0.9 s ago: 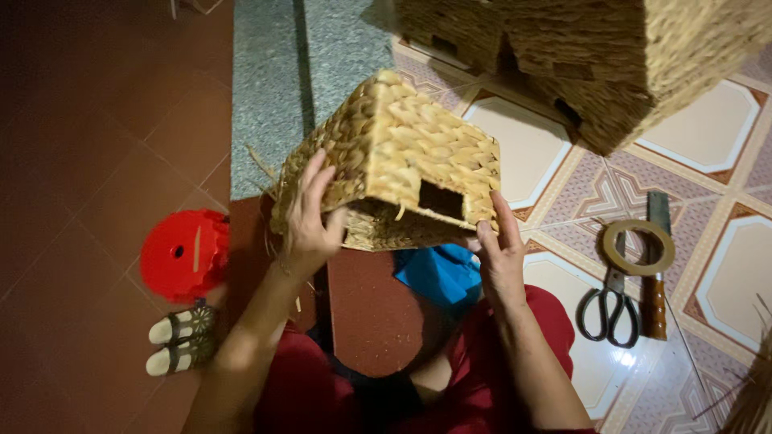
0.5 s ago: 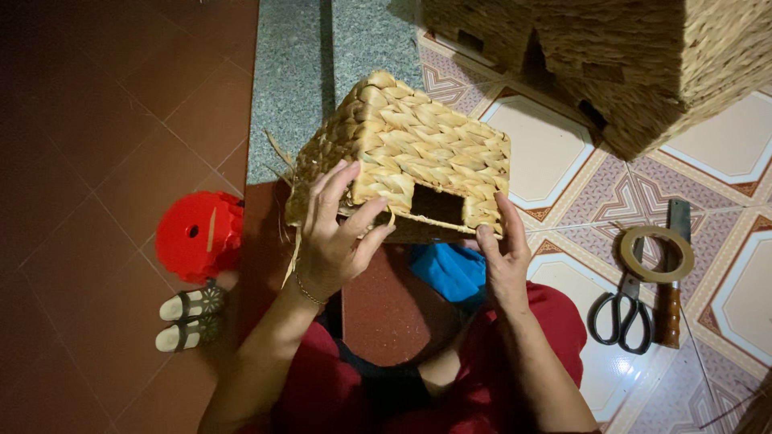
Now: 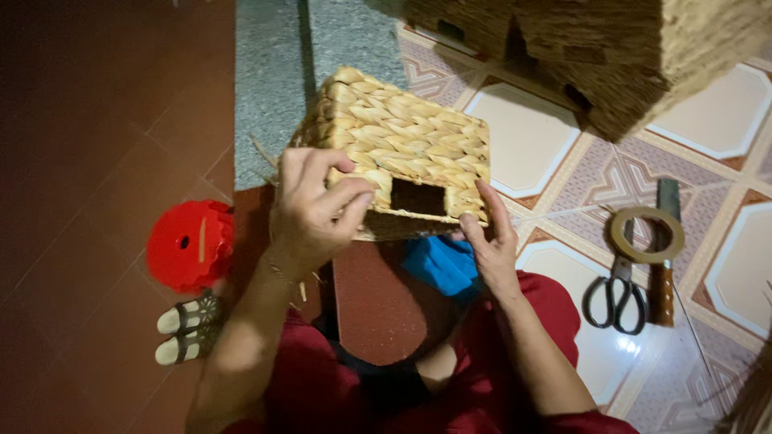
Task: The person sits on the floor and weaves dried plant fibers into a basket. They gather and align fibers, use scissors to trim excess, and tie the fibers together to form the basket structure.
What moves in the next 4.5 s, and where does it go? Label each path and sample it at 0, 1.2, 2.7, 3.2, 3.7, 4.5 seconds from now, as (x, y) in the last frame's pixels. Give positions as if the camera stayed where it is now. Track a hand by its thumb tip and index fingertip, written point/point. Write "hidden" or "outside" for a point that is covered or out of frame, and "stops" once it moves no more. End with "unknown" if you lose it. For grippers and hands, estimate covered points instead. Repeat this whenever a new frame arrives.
small woven basket: (392, 154) (403, 162) (402, 144) (404, 146) (371, 148) (356, 150)
black-handled scissors: (619, 278) (622, 294) (454, 227) (443, 239) (606, 260) (617, 293)
blue cloth: (442, 265) (442, 265) (442, 265) (442, 265) (442, 265) (439, 245)
left hand: (367, 192)/(367, 186) (374, 192)/(371, 195) (400, 165)/(397, 168) (400, 163)/(393, 164) (318, 153)/(307, 143) (288, 187)/(304, 121)
right hand: (465, 217)/(481, 182) (601, 310)/(636, 304) (475, 255)/(485, 208) (464, 269)/(476, 221) (598, 273)/(619, 260) (450, 273)/(452, 231)

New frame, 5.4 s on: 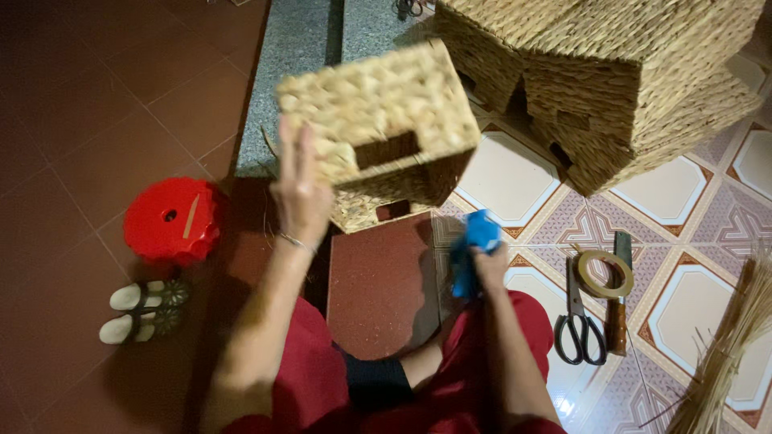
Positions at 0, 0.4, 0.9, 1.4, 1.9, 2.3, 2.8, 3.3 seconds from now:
small woven basket: (376, 135) (395, 168) (403, 185) (415, 205) (427, 206) (423, 193) (414, 211) (408, 210)
blue cloth: (475, 250) (533, 137) (440, 146) (480, 137) (412, 196) (381, 227) (501, 181) (457, 244)
left hand: (310, 171)/(308, 129) (377, 245)/(352, 188) (345, 175)/(339, 156) (349, 186)/(350, 172) (340, 185)/(346, 172) (345, 193)/(345, 176) (348, 195)/(339, 174) (334, 197)/(330, 176)
right hand: (469, 238)/(488, 229) (515, 175)/(549, 144) (435, 180)/(439, 148) (472, 165)/(484, 132) (441, 218)/(420, 189) (385, 257)/(371, 220) (474, 215)/(480, 173) (445, 271)/(435, 242)

